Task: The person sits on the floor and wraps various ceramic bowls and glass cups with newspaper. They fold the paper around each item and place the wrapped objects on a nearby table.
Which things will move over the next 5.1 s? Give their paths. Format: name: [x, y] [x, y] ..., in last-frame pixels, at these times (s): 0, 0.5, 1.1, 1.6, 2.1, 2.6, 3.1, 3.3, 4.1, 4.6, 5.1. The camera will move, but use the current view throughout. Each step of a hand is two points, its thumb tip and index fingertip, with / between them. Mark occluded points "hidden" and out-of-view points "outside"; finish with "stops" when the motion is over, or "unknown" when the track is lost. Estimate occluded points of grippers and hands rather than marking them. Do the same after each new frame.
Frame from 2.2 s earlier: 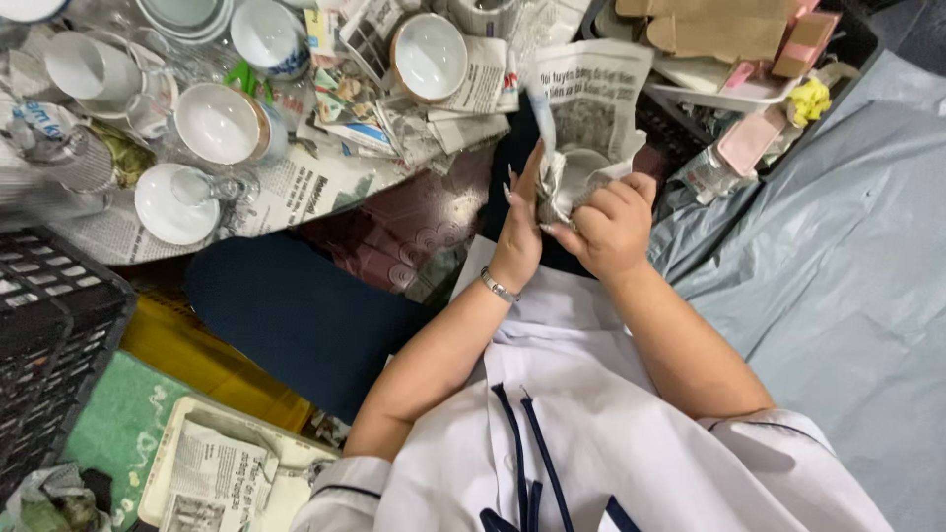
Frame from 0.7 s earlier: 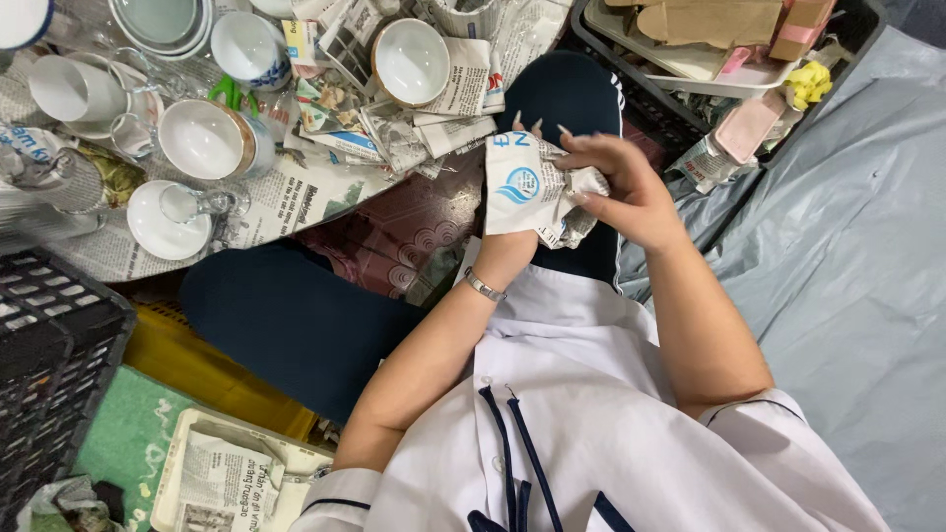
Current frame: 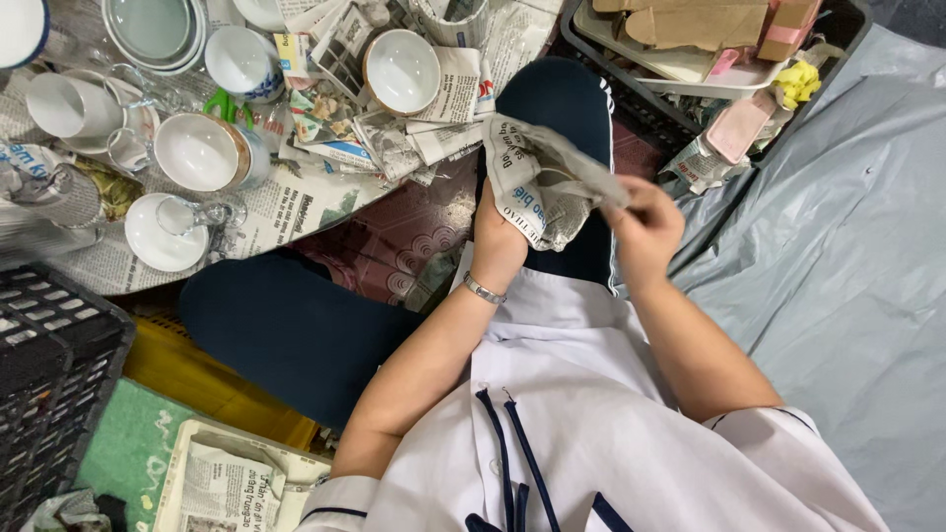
small cup wrapped in newspaper: [547, 189] [534, 197] [552, 209] [576, 213] [571, 207] [554, 183] [511, 227] [455, 251] [354, 277] [374, 271] [304, 222]
left hand: [530, 196]/[522, 160] [542, 208]/[543, 185] [558, 217]/[559, 175] [581, 238]/[583, 203] [569, 235]/[572, 170] [530, 187]/[550, 163] [495, 200]/[498, 177] [403, 228]/[403, 179] [316, 304]/[287, 266] [342, 284]/[320, 259] [309, 283]/[291, 257]
right hand: [609, 199]/[621, 206] [570, 230]/[571, 214] [576, 225]/[571, 204] [620, 214]/[572, 203] [564, 286]/[579, 251] [533, 250]/[536, 211] [514, 280]/[511, 239] [465, 299]/[439, 245] [352, 234]/[336, 231] [372, 223]/[359, 231] [301, 251]/[276, 192]

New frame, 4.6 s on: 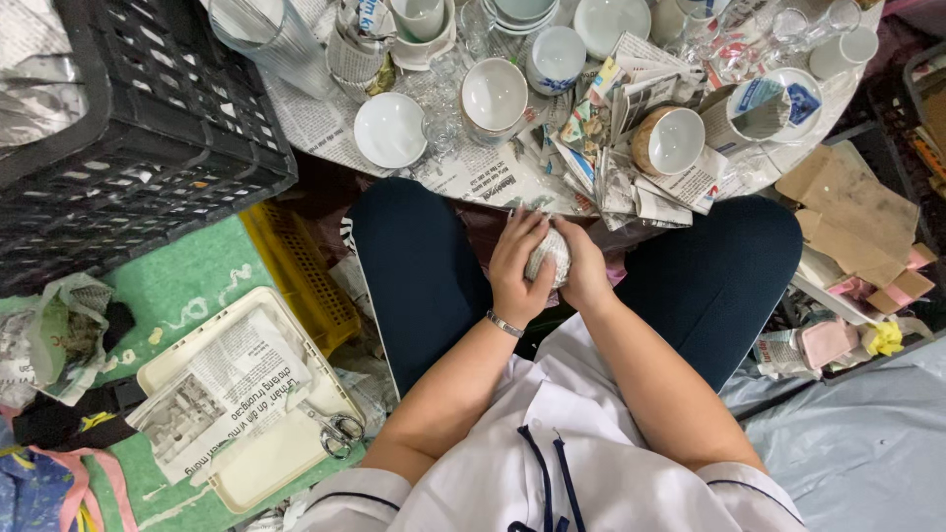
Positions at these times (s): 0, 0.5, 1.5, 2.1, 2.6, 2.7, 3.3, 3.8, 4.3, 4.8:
small cup wrapped in newspaper: [548, 257] [530, 183] [530, 170] stops
large newspaper sheet with blue headlines: [645, 96] [645, 96] [645, 96] [645, 96] [647, 87] [648, 87] [574, 193] [602, 246] [600, 243] [573, 252]
left hand: [553, 252]/[547, 221] [504, 232]/[493, 201] [515, 218]/[511, 195] [539, 231]/[530, 210] [649, 137]/[652, 86] [649, 128]/[642, 84] [552, 196]/[543, 202] [595, 276]/[592, 245] [574, 272]/[592, 257] [503, 238]/[518, 242]
right hand: [566, 219]/[547, 218] [515, 203]/[539, 147] [514, 154]/[521, 97] [649, 148]/[677, 123] [651, 183]/[664, 168] [652, 186]/[665, 170] [626, 237]/[674, 165] [649, 246]/[607, 235] [653, 234]/[617, 225] [644, 229]/[626, 221]

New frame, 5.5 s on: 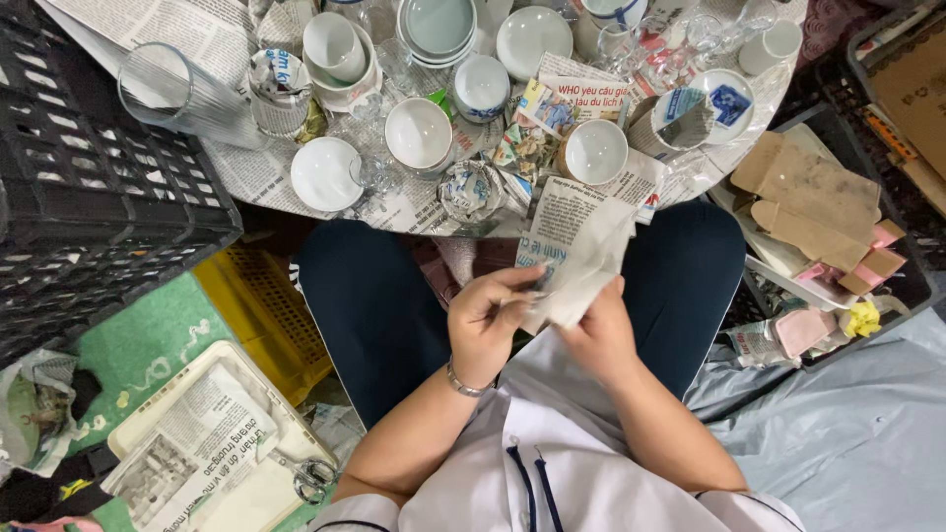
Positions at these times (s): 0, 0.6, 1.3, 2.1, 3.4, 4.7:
tall clear ribbed glass: [188, 99] [188, 99] [188, 99] [188, 99] [188, 99] [240, 251]
large newspaper sheet with blue headlines: [573, 254] [581, 246] [664, 353] [724, 316] [682, 289] [680, 261]
left hand: [528, 300]/[520, 305] [381, 263]/[394, 274] [477, 207]/[464, 200] [685, 406]/[714, 345] [586, 338]/[585, 275] [262, 296]/[212, 317]
right hand: [545, 309]/[548, 290] [718, 276]/[735, 238] [856, 406]/[856, 392] [926, 322]/outside [701, 298]/[730, 244] [659, 282]/[730, 247]

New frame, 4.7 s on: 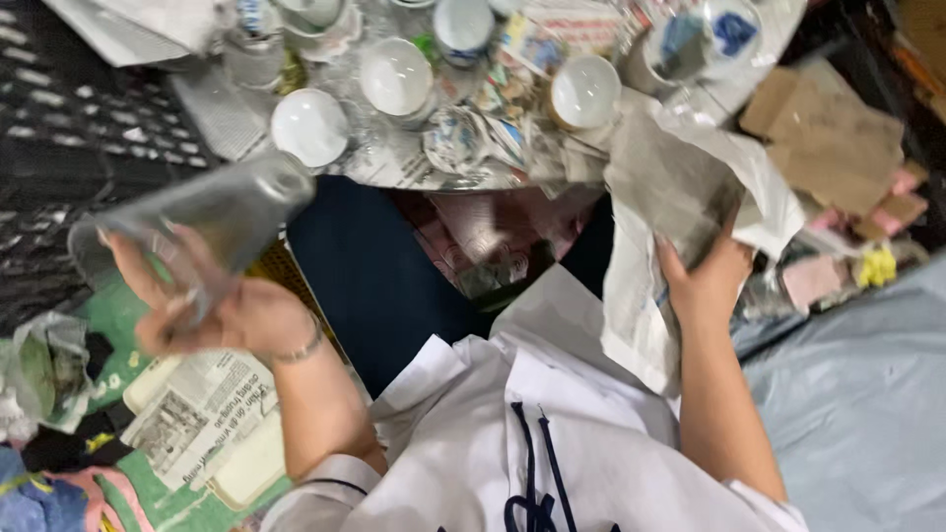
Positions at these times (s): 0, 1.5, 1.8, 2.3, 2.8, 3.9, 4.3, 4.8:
tall clear ribbed glass: [195, 229] [625, 340] [629, 341] [655, 334] [650, 328] [667, 331] [687, 320] [674, 332]
large newspaper sheet with blue headlines: [680, 222] [678, 266] [680, 270] [711, 268] [698, 261] [700, 253] [723, 250] [686, 261]
left hand: [226, 274]/[179, 297] [603, 366]/[582, 328] [578, 350]/[610, 343] [620, 335]/[657, 327] [615, 348]/[668, 312] [636, 346]/[668, 310] [661, 330]/[678, 284] [645, 360]/[680, 297]
right hand: [658, 245]/[733, 202] [652, 382]/[656, 348] [660, 385]/[681, 338] [678, 386]/[709, 325] [648, 397]/[673, 379] [739, 411]/[745, 398] [713, 397]/[754, 378] [777, 295]/[772, 294]

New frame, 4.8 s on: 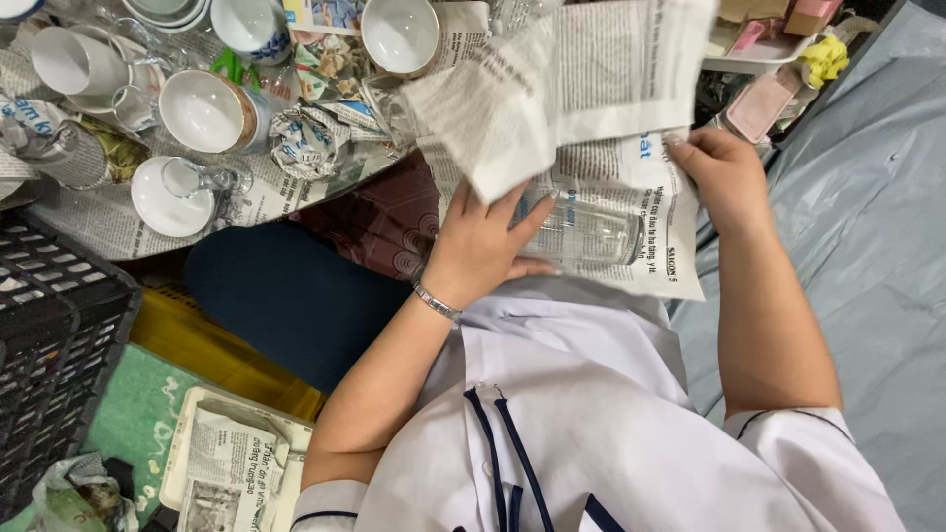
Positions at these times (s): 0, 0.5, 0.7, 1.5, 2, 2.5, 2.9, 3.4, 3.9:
large newspaper sheet with blue headlines: [576, 148] [576, 151] [577, 148] [502, 238] [565, 233] [502, 206] [570, 177] [563, 199] [575, 204]
left hand: [553, 271]/[551, 196] [549, 273]/[548, 193] [551, 274]/[551, 194] [538, 248]/[538, 207] [542, 259]/[540, 223] [530, 188]/[528, 160] [549, 238]/[553, 212] [557, 312]/[558, 238] [547, 283]/[566, 222]
right hand: [675, 143]/[672, 144] [686, 146]/[681, 157] [710, 134]/[718, 123] [604, 279]/[587, 250] [662, 195]/[657, 171] [615, 261]/[616, 236] [609, 279]/[581, 219] [604, 290]/[571, 218] [648, 166]/[657, 131]

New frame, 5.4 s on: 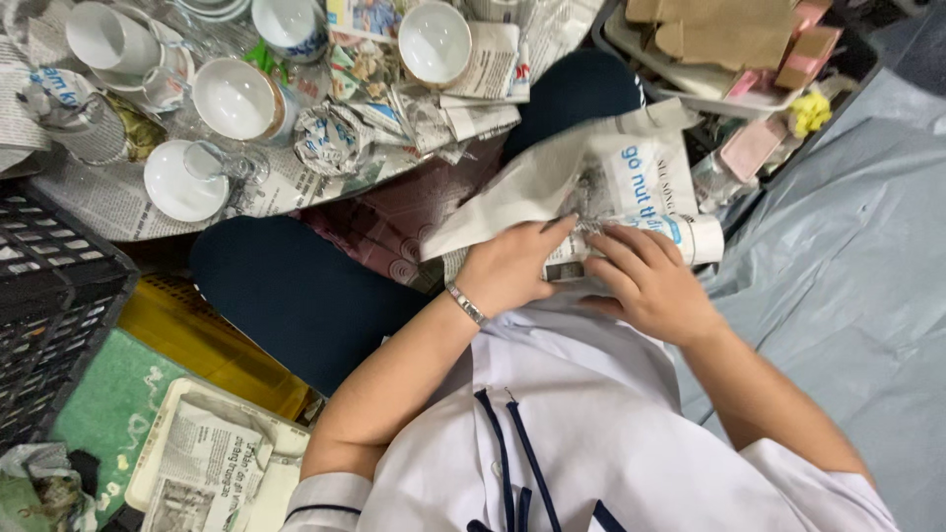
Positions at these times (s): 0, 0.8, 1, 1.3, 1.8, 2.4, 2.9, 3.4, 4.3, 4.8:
large newspaper sheet with blue headlines: [584, 204] [572, 223] [581, 227] [555, 213] [551, 228] [568, 237] [586, 261] [598, 257] [618, 238] [596, 219]
left hand: [550, 287]/[573, 216] [556, 284]/[576, 210] [557, 296]/[561, 213] [543, 278]/[557, 200] [534, 283]/[567, 216] [558, 280]/[586, 259] [540, 292]/[568, 264] [536, 284]/[551, 258] [559, 277]/[571, 254] [547, 329]/[559, 269]
right hand: [588, 303]/[588, 255] [602, 288]/[605, 223] [596, 308]/[595, 255] [591, 268]/[584, 218] [587, 275]/[586, 219] [629, 205]/[640, 174] [662, 191]/[661, 185] [703, 184]/[702, 177] [746, 163]/[758, 155] [588, 255]/[570, 218]

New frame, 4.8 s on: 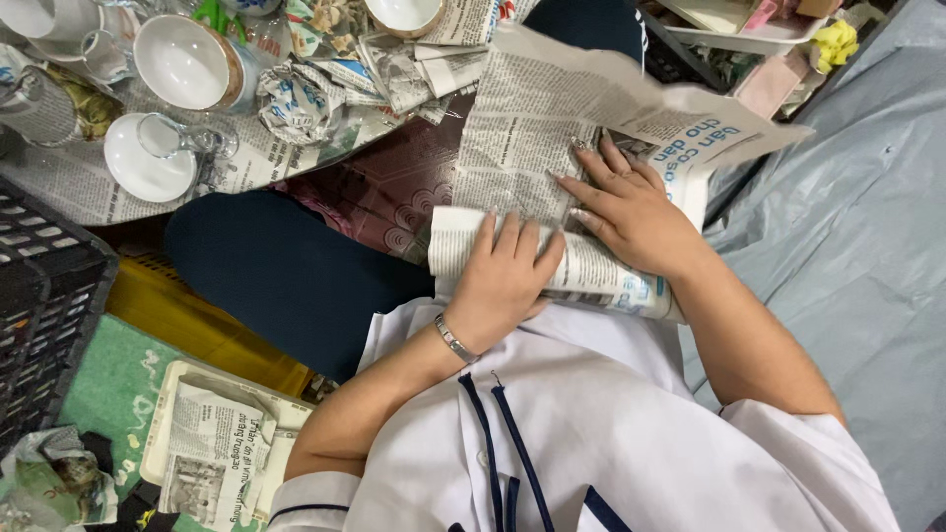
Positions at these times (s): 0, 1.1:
large newspaper sheet with blue headlines: [591, 177] [581, 202]
right hand: [584, 218]/[564, 178] [563, 303]/[564, 237]

